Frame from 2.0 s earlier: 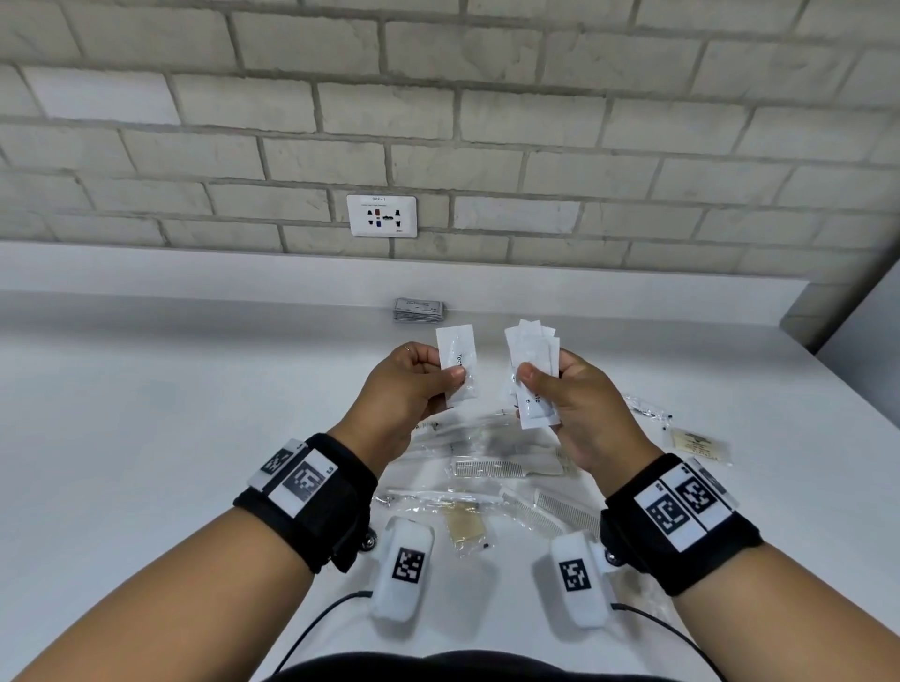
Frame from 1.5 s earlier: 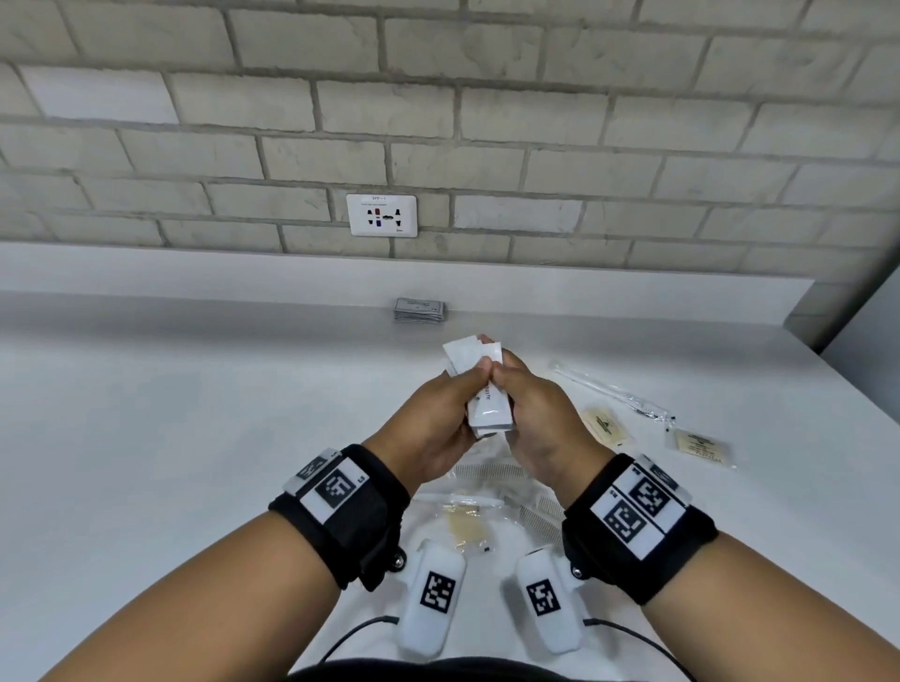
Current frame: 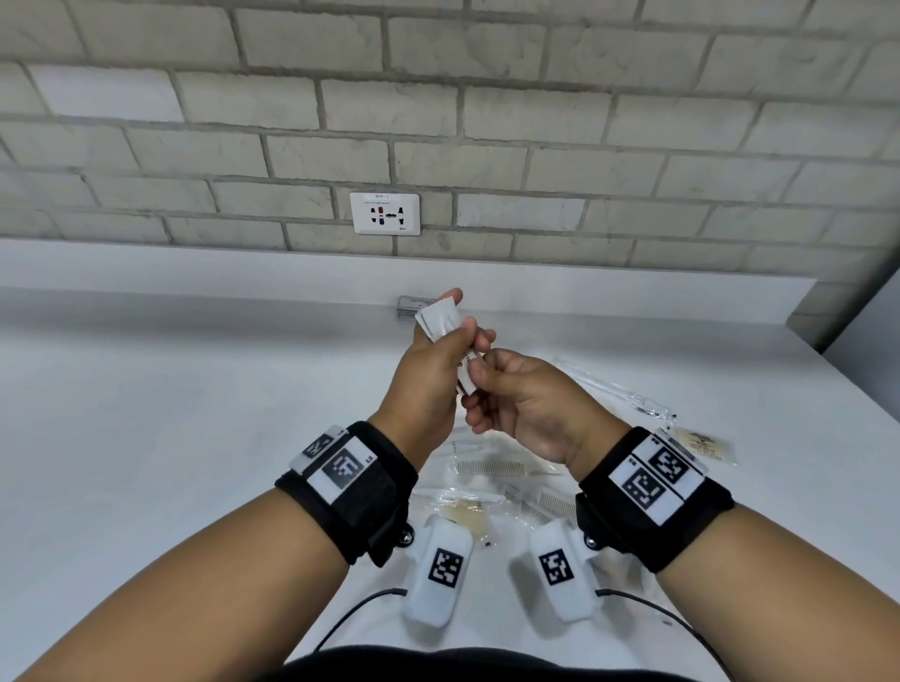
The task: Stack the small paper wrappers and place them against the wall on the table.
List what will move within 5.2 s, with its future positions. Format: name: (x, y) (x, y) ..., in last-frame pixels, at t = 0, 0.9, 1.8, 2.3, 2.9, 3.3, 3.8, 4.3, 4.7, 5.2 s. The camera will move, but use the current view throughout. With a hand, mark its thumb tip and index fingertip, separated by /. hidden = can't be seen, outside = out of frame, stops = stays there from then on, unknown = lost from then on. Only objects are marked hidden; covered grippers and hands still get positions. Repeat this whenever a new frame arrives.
stack of white paper wrappers: (449, 339) (490, 399) (490, 360) (475, 363) (483, 350) (490, 312) stops
left hand: (467, 320)/(460, 293) (477, 408)/(468, 376) (481, 376)/(479, 347) (466, 369)/(468, 351) (474, 351)/(469, 344) (483, 308)/(486, 299) (485, 311)/(496, 300) (485, 313)/(492, 300) (482, 311)/(493, 299) (475, 300)/(471, 280)
right hand: (466, 365)/(470, 378) (489, 389)/(500, 389) (493, 378)/(503, 355) (483, 374)/(485, 356) (493, 355)/(496, 343) (499, 309)/(501, 303) (505, 317)/(507, 308) (509, 313)/(507, 306) (507, 321)/(510, 311) (548, 315)/(541, 311)

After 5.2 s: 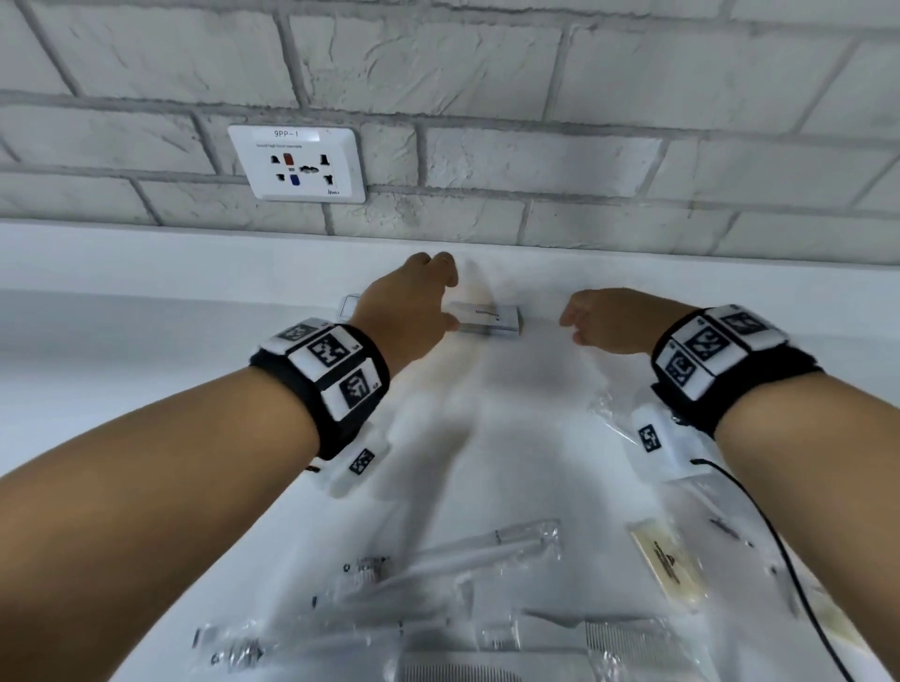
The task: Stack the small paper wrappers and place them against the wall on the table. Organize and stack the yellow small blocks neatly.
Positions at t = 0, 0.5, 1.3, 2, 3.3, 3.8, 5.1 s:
wrapped yellow block: hidden hidden (844, 630) (844, 630) (805, 599) (735, 557) outside
wrapped yellow block: outside outside outside outside (805, 599) (736, 559) outside
wrapped yellow block: outside outside outside outside outside (741, 677) outside
white comb in clear wrapper: (598, 637) (598, 637) (598, 637) (598, 637) (598, 637) (598, 637) outside
left hand: (457, 317)/(451, 281) (363, 480)/(351, 482) outside outside outside outside outside
right hand: (574, 335)/(564, 323) (633, 513)/(643, 495) outside outside (816, 637)/(815, 567) (712, 607)/(727, 577) outside

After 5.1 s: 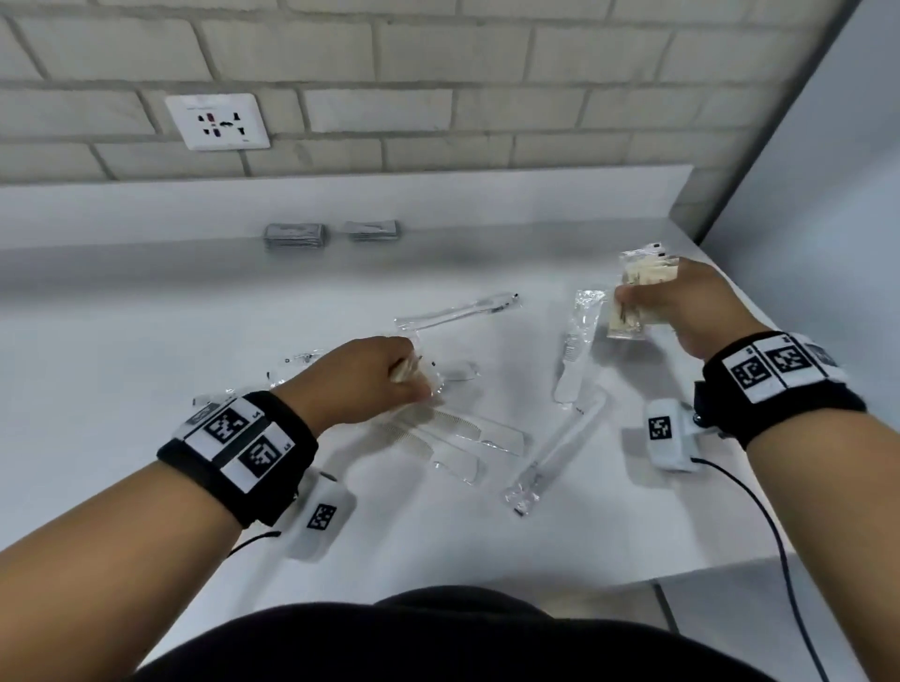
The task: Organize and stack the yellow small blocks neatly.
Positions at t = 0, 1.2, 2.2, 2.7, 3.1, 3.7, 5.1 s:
wrapped yellow block: (409, 368) (529, 323) (520, 245) (492, 274) (470, 275) (529, 264) (653, 294)
wrapped yellow block: hidden hidden (481, 261) (466, 288) (449, 290) (496, 274) hidden
wrapped yellow block: (651, 270) (544, 292) hidden hidden hidden hidden hidden
wrapped yellow block: (651, 270) (543, 299) hidden hidden hidden hidden hidden
wrapped yellow block: (627, 315) (590, 305) (599, 247) (548, 288) (530, 299) (599, 299) (699, 414)
left hand: (431, 387)/(395, 382) (564, 297)/(569, 292) (557, 250)/(559, 241) (532, 292)/(530, 273) (509, 304)/(514, 282) (563, 283)/(560, 263) (708, 283)/(693, 285)
right hand: (615, 299)/(626, 282) (545, 259)/(533, 276) (580, 272)/(591, 264) (551, 282)/(557, 269) (545, 286)/(551, 287) (622, 306)/(619, 276) (723, 309)/(756, 293)

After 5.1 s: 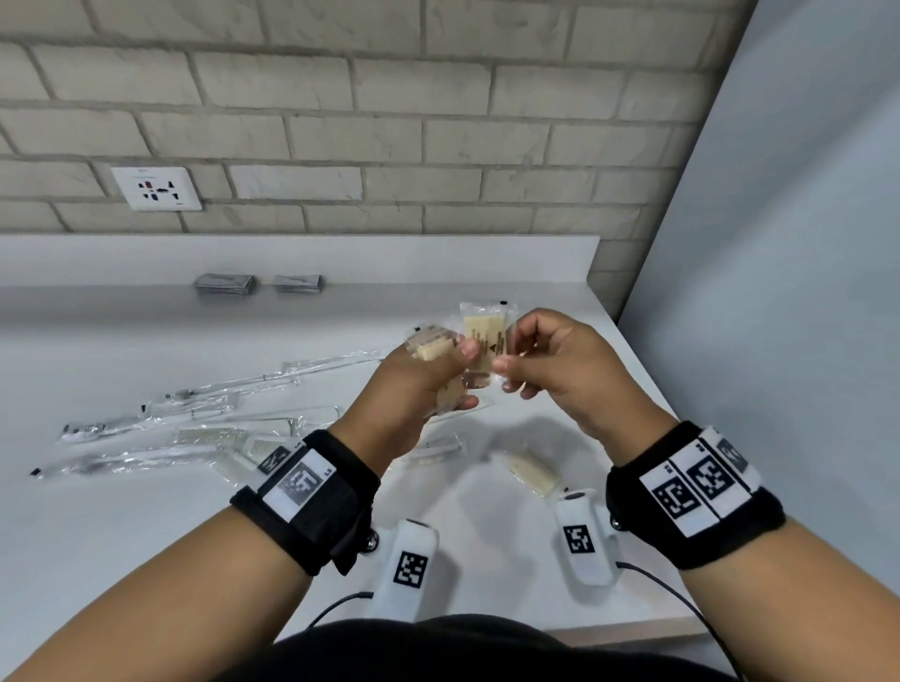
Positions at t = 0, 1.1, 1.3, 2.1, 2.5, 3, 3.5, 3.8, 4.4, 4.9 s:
wrapped yellow block: (435, 349) (447, 355) (439, 345) (400, 369) (398, 378) (370, 368) (359, 359) (365, 337) (394, 374) (402, 388)
left hand: (474, 341)/(477, 342) (490, 375)/(480, 355) (478, 353)/(476, 353) (445, 376)/(437, 369) (443, 383)/(433, 372) (420, 387)/(410, 369) (407, 356)/(415, 343) (410, 347)/(408, 324) (413, 344)/(419, 345) (405, 402)/(390, 378)
right hand: (495, 365)/(511, 351) (517, 329)/(517, 319) (513, 331)/(516, 316) (477, 372)/(481, 371) (455, 349)/(475, 355) (440, 355)/(452, 348) (461, 350)/(445, 353) (444, 355)/(448, 330) (500, 358)/(513, 338) (534, 460)/(522, 430)

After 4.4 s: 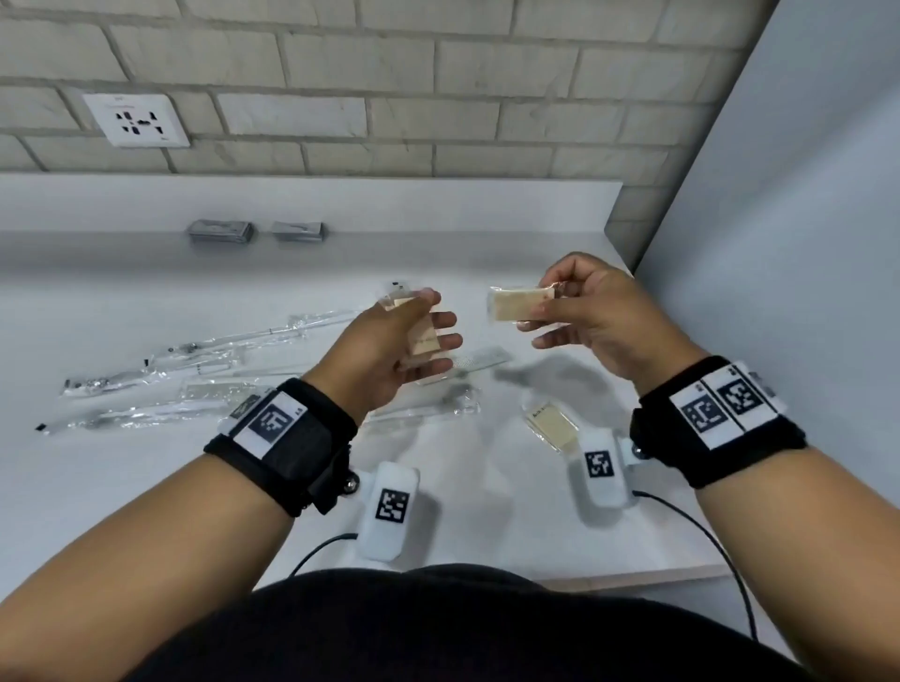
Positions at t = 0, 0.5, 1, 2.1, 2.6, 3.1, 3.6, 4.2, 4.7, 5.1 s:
wrapped yellow block: (418, 326) (425, 340) (453, 326) (534, 388) (553, 428) stops
wrapped yellow block: hidden (382, 350) (390, 356) (386, 371) (427, 343) (453, 294) (473, 306) (506, 349) (514, 340) (532, 339)
left hand: (434, 295)/(440, 296) (426, 356)/(409, 331) (429, 335)/(433, 329) (395, 333)/(405, 342) (425, 316)/(432, 314) (443, 328)/(445, 305) (446, 318)/(455, 294) (511, 330)/(496, 315) (500, 311)/(492, 321) (518, 328)/(512, 328)
right hand: (528, 311)/(544, 289) (553, 415)/(542, 385) (468, 340)/(478, 344) (537, 355)/(527, 351) (443, 359)/(446, 346) (506, 295)/(502, 278) (498, 302)/(492, 278) (513, 356)/(509, 299) (580, 305)/(581, 276) (533, 342)/(539, 338)

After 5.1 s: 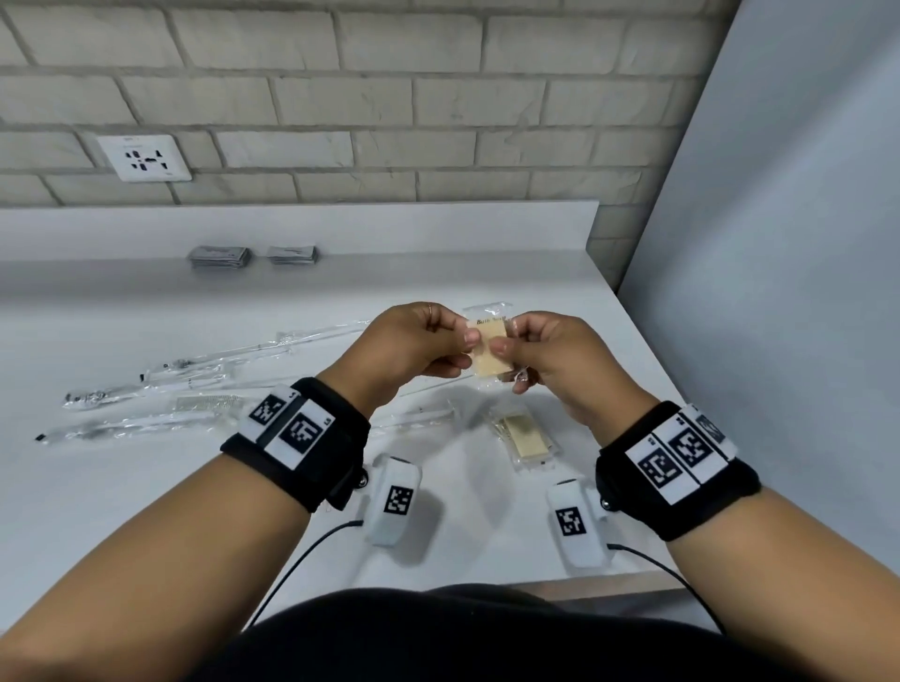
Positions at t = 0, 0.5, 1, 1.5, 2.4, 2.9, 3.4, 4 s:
wrapped yellow block: (489, 346) (488, 347) (523, 430) (521, 433) (508, 440) (503, 435) (454, 337) (379, 368)
left hand: (476, 336)/(470, 336) (476, 348)/(462, 334) (496, 404)/(483, 413) (503, 435)/(497, 438) (494, 451)/(497, 415) (502, 455)/(496, 407) (484, 329)/(479, 314) (397, 349)/(404, 338)
right hand: (491, 349)/(497, 346) (488, 353)/(489, 350) (523, 426)/(541, 424) (506, 452)/(518, 440) (519, 460)/(509, 409) (504, 454)/(512, 431) (461, 368)/(466, 377) (362, 404)/(340, 318)

